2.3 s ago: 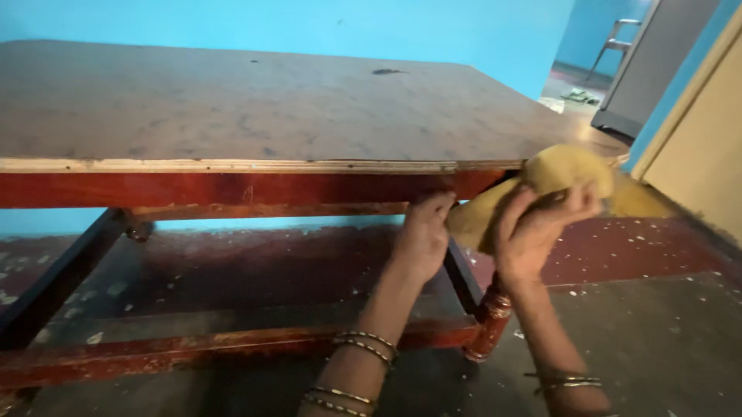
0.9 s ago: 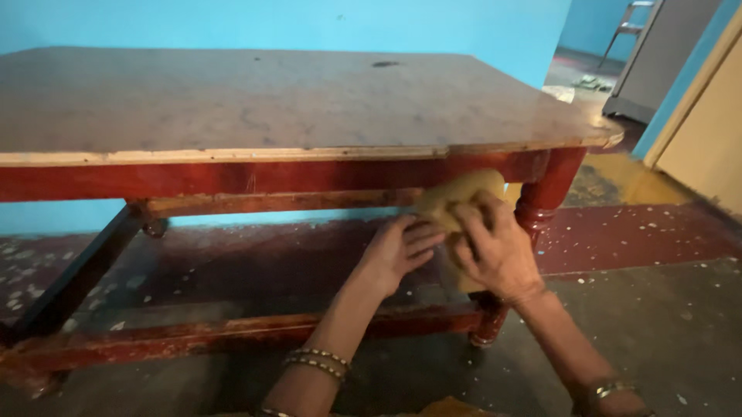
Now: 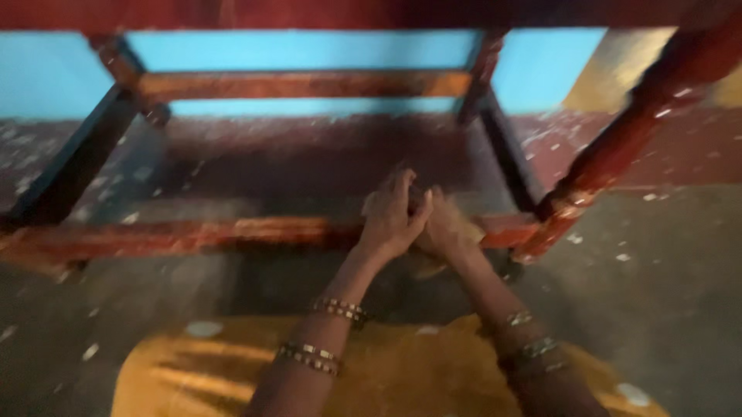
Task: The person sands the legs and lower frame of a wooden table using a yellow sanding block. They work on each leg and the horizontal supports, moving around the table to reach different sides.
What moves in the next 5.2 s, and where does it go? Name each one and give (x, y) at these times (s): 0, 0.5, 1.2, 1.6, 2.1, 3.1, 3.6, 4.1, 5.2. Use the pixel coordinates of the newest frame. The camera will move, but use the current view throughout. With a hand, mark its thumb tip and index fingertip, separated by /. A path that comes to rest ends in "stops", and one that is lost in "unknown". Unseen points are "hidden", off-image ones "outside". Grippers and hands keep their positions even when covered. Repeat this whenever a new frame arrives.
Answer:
yellow sanding pad: (446, 241) (514, 236) (517, 230) (511, 223) (527, 226) (485, 226) (519, 236) (494, 231) (473, 281)
left hand: (434, 197)/(416, 181) (454, 200)/(432, 189) (456, 200)/(429, 191) (455, 196)/(430, 191) (449, 193)/(432, 175) (450, 197)/(429, 184) (456, 199)/(432, 199) (446, 201)/(425, 197) (458, 206)/(432, 188)
right hand: (406, 218)/(405, 193) (494, 221)/(499, 219) (505, 241)/(516, 200) (503, 239)/(521, 198) (465, 213)/(462, 209) (473, 207)/(477, 198) (502, 264)/(526, 233) (478, 269)/(499, 232) (491, 242)/(485, 232)

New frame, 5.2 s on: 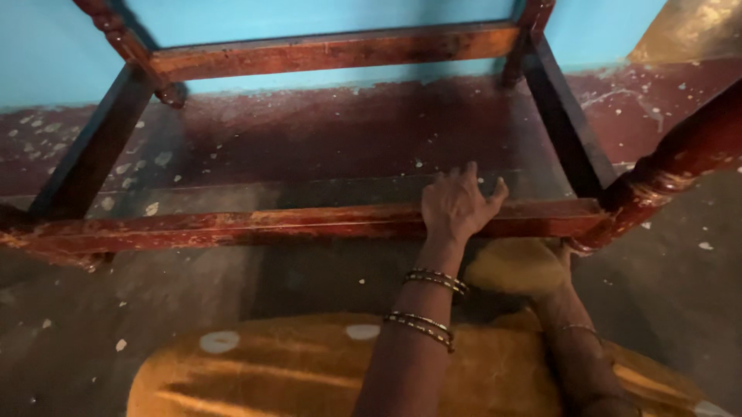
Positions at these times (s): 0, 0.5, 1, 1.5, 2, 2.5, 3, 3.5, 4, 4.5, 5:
yellow sanding pad: (516, 266) (542, 261) (492, 276) (454, 284) hidden hidden hidden hidden (515, 210) (583, 178) (592, 200)
left hand: (501, 184)/(469, 163) (498, 182)/(468, 165) (494, 183)/(465, 162) (483, 182)/(462, 164) (490, 181)/(469, 164) (495, 183)/(472, 166) (501, 183)/(477, 177) (450, 165)/(439, 171) (426, 159)/(414, 143) (444, 161)/(424, 144) (446, 172)/(427, 185)
right hand: (538, 224)/(530, 211) (564, 235)/(557, 218) (526, 249)/(517, 232) (466, 258)/(457, 243) unknown

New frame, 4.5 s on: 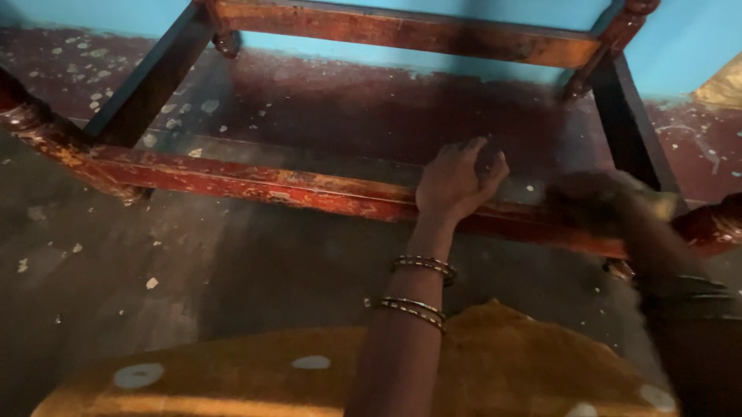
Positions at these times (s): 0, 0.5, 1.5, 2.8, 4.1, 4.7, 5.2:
yellow sanding pad: (632, 203) (634, 226) hidden (506, 206) (598, 225) (614, 198) (600, 246)
left hand: (503, 159)/(481, 139) (500, 171)/(472, 182) (503, 172)/(498, 158) (481, 184)/(470, 149) (473, 182)/(461, 156) (466, 177)/(454, 158) (476, 180)/(463, 158)
right hand: (539, 199)/(527, 189) (583, 213)/(568, 198) (462, 208)/(474, 168) (471, 179)/(471, 159) (581, 199)/(587, 191) (600, 214)/(629, 191) (593, 241)/(626, 240)

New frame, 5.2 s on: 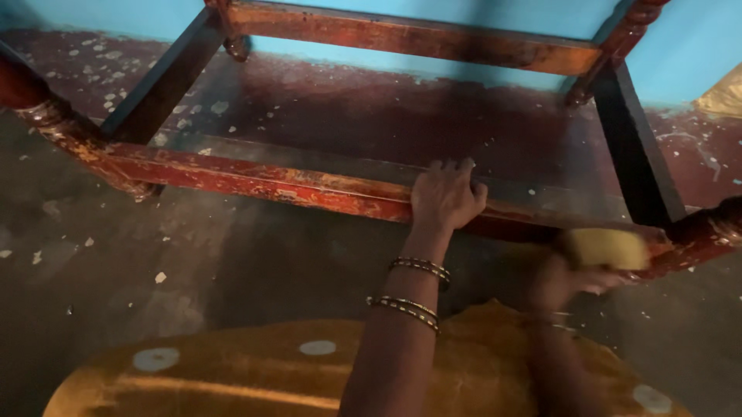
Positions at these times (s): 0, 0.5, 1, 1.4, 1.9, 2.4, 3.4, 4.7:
yellow sanding pad: (601, 249) (559, 263) (462, 239) (541, 183) (518, 195) (369, 206) hidden (394, 203)
left hand: (478, 181)/(466, 160) (479, 184)/(463, 163) (482, 186)/(465, 160) (486, 188)/(470, 163) (470, 168)/(452, 130) (378, 152)/(376, 142) (383, 205)/(383, 148) (414, 173)/(388, 168)
right hand: (594, 244)/(626, 244) (607, 265)/(592, 243) (456, 236)/(454, 227) (542, 209)/(585, 182) (519, 205)/(533, 178) (353, 189)/(362, 156) (394, 225)/(376, 169) (396, 229)/(390, 187)

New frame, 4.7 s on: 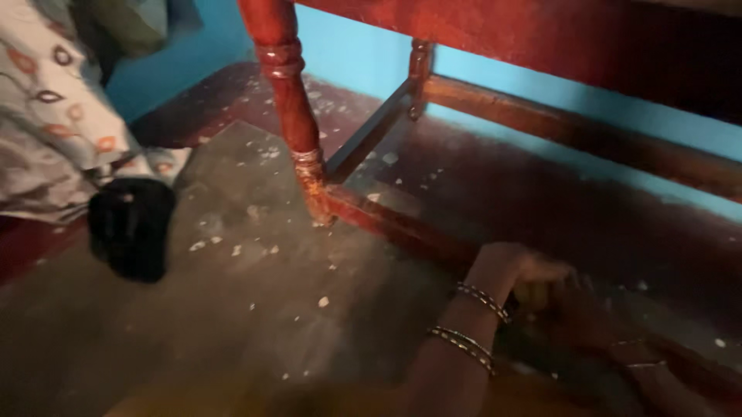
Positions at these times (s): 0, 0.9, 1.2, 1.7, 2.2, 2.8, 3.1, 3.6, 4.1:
yellow sanding pad: (536, 295) (415, 206) (420, 209) (414, 222) (392, 211) (356, 196) (416, 219) (355, 196) (426, 223)
left hand: (575, 276)/(532, 255) (419, 222)/(415, 201) (431, 239)/(418, 204) (346, 210)/(373, 198) (344, 209)/(369, 200) (348, 217)/(371, 205) (359, 208)/(369, 216) (331, 208)/(344, 206) (381, 185)/(373, 209)
right hand: (532, 324)/(533, 277) (411, 235)/(417, 204) (430, 245)/(428, 221) (431, 267)/(410, 226) (413, 247)/(385, 213) (371, 224)/(349, 200) (442, 258)/(412, 237) (366, 220)/(346, 200) (446, 252)/(425, 218)

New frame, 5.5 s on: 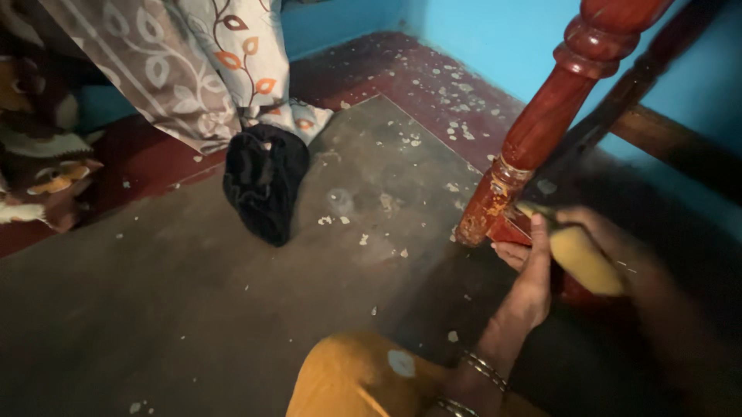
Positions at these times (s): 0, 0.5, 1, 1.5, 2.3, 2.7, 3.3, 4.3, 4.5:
yellow sanding pad: (577, 253) (646, 315) (598, 278) (551, 242) (641, 352) (469, 229) hidden (620, 330) (661, 335)
left hand: (529, 217)/(496, 246) (526, 217)/(496, 242) (532, 221)/(496, 245) (545, 230)/(484, 231) (652, 290)/(622, 234) (545, 215)/(545, 194) (619, 369)/(666, 325) (614, 336)/(635, 280) (608, 314)/(612, 255)
right hand: (545, 208)/(528, 221) (585, 246)/(570, 256) (601, 256)/(604, 250) (565, 266)/(579, 234) outside/(622, 361) (504, 246)/(510, 221) (616, 383)/(596, 342) (617, 287)/(616, 281) (670, 342)/(689, 341)

